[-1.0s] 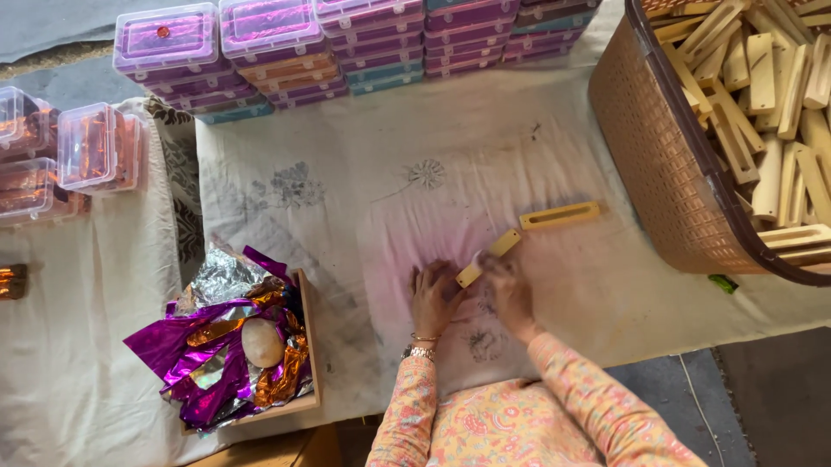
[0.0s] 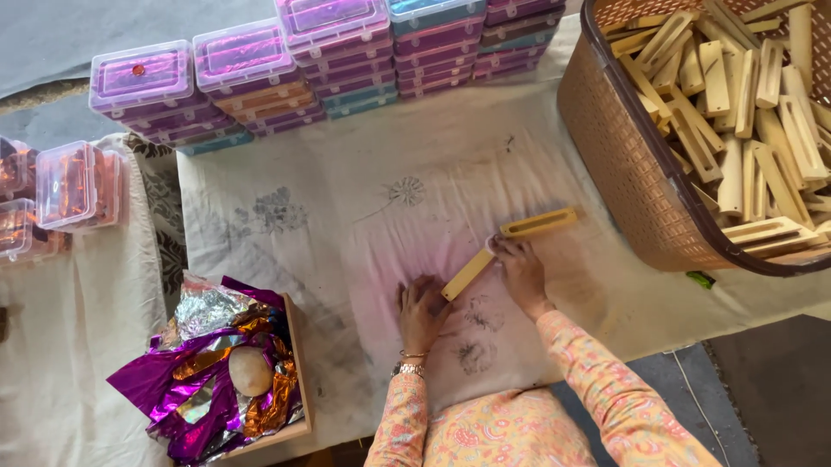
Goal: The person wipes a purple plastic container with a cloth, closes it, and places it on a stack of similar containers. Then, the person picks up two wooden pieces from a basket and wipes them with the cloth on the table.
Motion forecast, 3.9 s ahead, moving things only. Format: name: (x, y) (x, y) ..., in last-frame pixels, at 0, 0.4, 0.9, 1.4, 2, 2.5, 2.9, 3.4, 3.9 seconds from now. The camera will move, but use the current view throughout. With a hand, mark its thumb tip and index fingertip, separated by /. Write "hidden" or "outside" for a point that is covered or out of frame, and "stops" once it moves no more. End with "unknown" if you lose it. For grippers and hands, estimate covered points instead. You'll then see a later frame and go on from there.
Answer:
small pinkish-white wiping cloth: (493, 243) (459, 285) (449, 292) (461, 279) (462, 278) (495, 244) (466, 268) (479, 249) (482, 245)
right hand: (504, 263)/(492, 242) (478, 302)/(457, 283) (467, 311)/(447, 293) (475, 298)/(459, 281) (472, 296)/(456, 278) (504, 253)/(493, 238) (475, 287)/(458, 266) (489, 264)/(474, 245) (488, 264)/(474, 251)

